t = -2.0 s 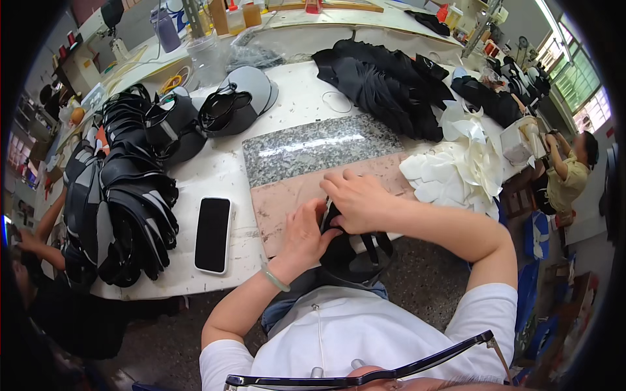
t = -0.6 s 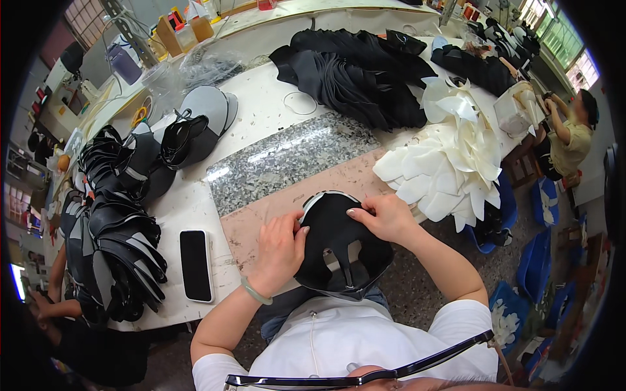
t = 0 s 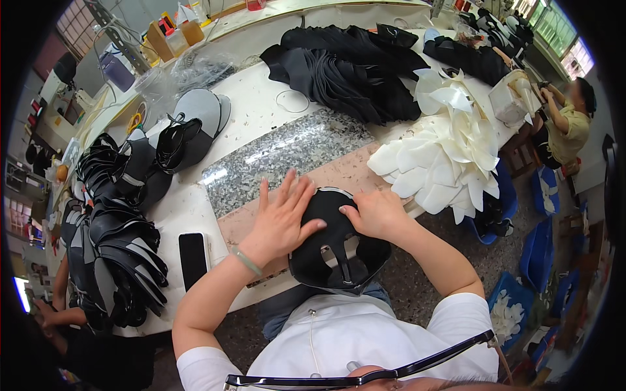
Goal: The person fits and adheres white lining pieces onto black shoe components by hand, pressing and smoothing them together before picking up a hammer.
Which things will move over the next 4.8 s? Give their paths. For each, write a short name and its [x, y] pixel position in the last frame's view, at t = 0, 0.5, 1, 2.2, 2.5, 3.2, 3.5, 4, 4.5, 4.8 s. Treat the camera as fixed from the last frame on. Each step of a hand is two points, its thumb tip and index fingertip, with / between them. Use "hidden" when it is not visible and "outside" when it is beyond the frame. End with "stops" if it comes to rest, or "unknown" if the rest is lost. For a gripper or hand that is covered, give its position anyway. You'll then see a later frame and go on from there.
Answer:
black shoe upper: [338, 242] [310, 211] [295, 219] [307, 218] [277, 194] [267, 225] [250, 228] [275, 204] [269, 210] [269, 213]
left hand: [321, 224]/[311, 186] [263, 197]/[259, 189] [264, 251]/[272, 232] [271, 202]/[264, 192] [272, 274]/[270, 265] [223, 253]/[201, 217] [225, 260]/[196, 233] [238, 229]/[216, 207] [237, 242]/[206, 205] [219, 233]/[207, 216]
right hand: [345, 210]/[361, 210] [308, 194]/[309, 175] [274, 197]/[274, 184] [290, 187]/[285, 177] [270, 242]/[269, 235] [256, 263]/[252, 256] [250, 247]/[248, 241] [265, 228]/[263, 218] [266, 231]/[263, 220] [281, 242]/[267, 223]

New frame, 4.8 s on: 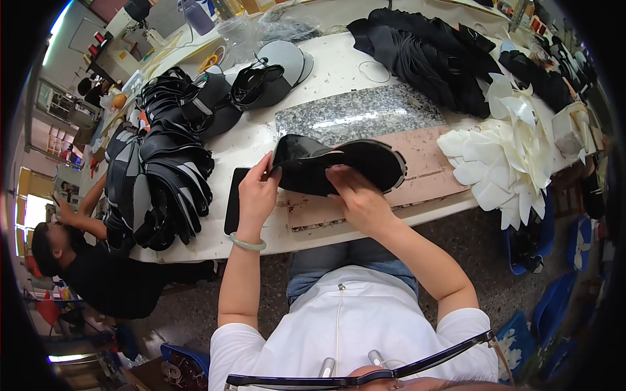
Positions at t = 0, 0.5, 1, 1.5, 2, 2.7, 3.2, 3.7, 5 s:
black shoe upper: [335, 165] [332, 165] [321, 152] [331, 140] [328, 146] [336, 140] [328, 143] [333, 144] [345, 133]
left hand: [279, 173]/[271, 156] [278, 170]/[270, 153] [272, 164]/[269, 154] [283, 156]/[275, 134] [293, 167]/[273, 142] [301, 185]/[303, 169] [305, 193]/[309, 173] [319, 196]/[315, 174] [343, 188]/[333, 178]
right hand: [338, 196]/[331, 172] [343, 203]/[341, 180] [308, 182]/[309, 160] [306, 162]/[314, 157] [310, 165]/[311, 135] [318, 166]/[311, 148] [324, 161]/[331, 150] [331, 172]/[336, 152] [352, 170]/[346, 150]

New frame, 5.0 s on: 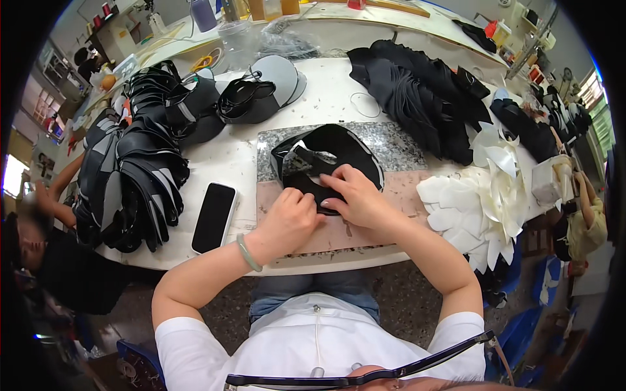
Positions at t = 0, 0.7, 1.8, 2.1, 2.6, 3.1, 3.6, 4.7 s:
black shoe upper: [326, 166] [326, 168] [324, 174] [324, 173] [322, 172] [320, 171] [312, 176] [323, 165]
left hand: [315, 221]/[307, 209] [316, 216]/[319, 206] [300, 218]/[313, 200] [299, 218]/[312, 200] [290, 219]/[298, 203] [290, 218]/[293, 209] [276, 212]/[287, 195] [295, 216]/[310, 201]
right hand: [327, 203]/[324, 183] [338, 203]/[335, 191] [349, 217]/[337, 201] [349, 221]/[337, 204] [330, 221]/[332, 187] [322, 231]/[317, 200] [306, 235]/[305, 198] [328, 182]/[321, 168]

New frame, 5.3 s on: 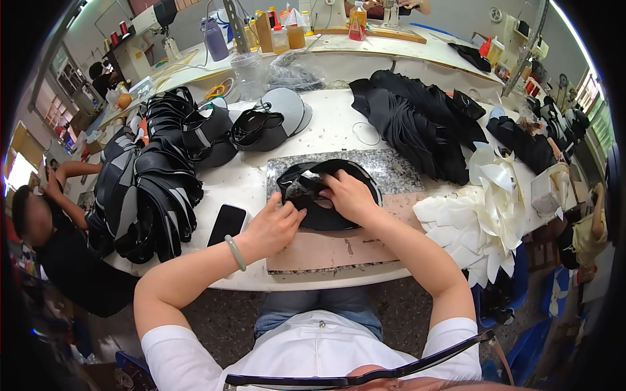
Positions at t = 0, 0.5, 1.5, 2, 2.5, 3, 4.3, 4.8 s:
black shoe upper: [325, 194] [326, 184] [330, 186] [308, 213] [293, 202] [303, 182] [385, 213] [360, 221]
left hand: [290, 224]/[302, 210] [295, 206]/[306, 186] [295, 208]/[302, 192] [264, 241]/[271, 222] [244, 191]/[236, 179] [276, 214]/[282, 192] [364, 255]/[359, 248] [345, 275]/[338, 264]
right hand: [322, 194]/[322, 184] [321, 188]/[319, 184] [321, 186]/[324, 180] [303, 256]/[301, 225] [272, 257]/[270, 222] [294, 224]/[299, 215] [383, 249]/[384, 233] [376, 234]/[373, 224]

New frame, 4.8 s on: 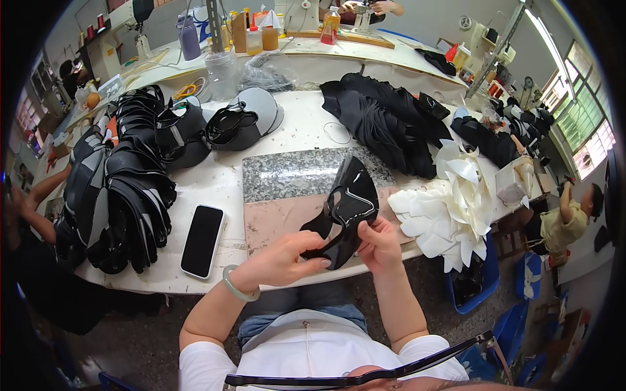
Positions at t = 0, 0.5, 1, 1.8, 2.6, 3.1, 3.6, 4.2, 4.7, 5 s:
black shoe upper: [344, 213] [331, 239] [331, 190] [332, 190] [314, 210] [324, 229] [328, 188] [307, 228] stops
left hand: [335, 265]/[326, 256] [311, 258]/[301, 254] [315, 212]/[318, 204] [323, 196]/[314, 192] [308, 185]/[301, 189] [270, 220]/[297, 214] [287, 218]/[289, 205] [285, 238]/[284, 232] [303, 249]/[306, 216] [300, 254]/[311, 200]
right hand: [360, 225]/[355, 216] [354, 219]/[346, 213] [347, 198]/[339, 177] [360, 157]/[347, 152] [324, 191]/[319, 186] [363, 195]/[351, 186] [377, 204]/[375, 195] [320, 242]/[310, 223] [322, 247]/[310, 236] [324, 248]/[313, 240]

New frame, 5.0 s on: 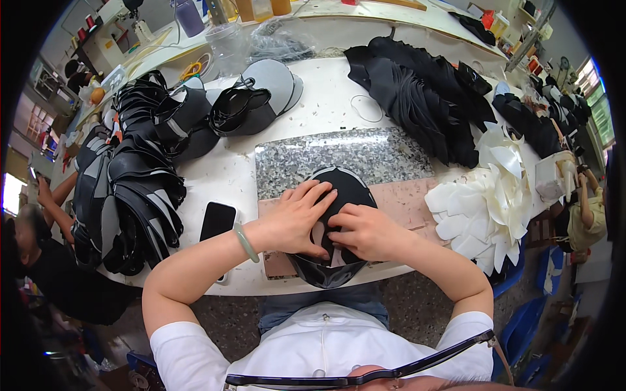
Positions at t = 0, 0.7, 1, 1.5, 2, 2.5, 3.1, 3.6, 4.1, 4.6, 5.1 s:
black shoe upper: [333, 229] [333, 225] [333, 223] [330, 230] [336, 229] [315, 209] [318, 191] [313, 204] [325, 209] [326, 172] [338, 206]
left hand: [321, 253]/[333, 193] [325, 256]/[335, 193] [325, 255]/[336, 192] [316, 223]/[325, 188] [294, 257]/[311, 236] [298, 210]/[306, 184] [295, 219]/[315, 183] [315, 244]/[318, 219] [328, 250]/[325, 227] [331, 203]/[342, 184] [325, 241]/[329, 221]
right hand: [347, 248]/[335, 239] [337, 239]/[336, 229] [344, 247]/[336, 234] [339, 233]/[326, 218] [350, 177]/[338, 153] [353, 244]/[351, 208] [352, 234]/[359, 221] [341, 254]/[349, 247] [352, 227]/[348, 222] [365, 229]/[371, 210] [345, 267]/[349, 255]

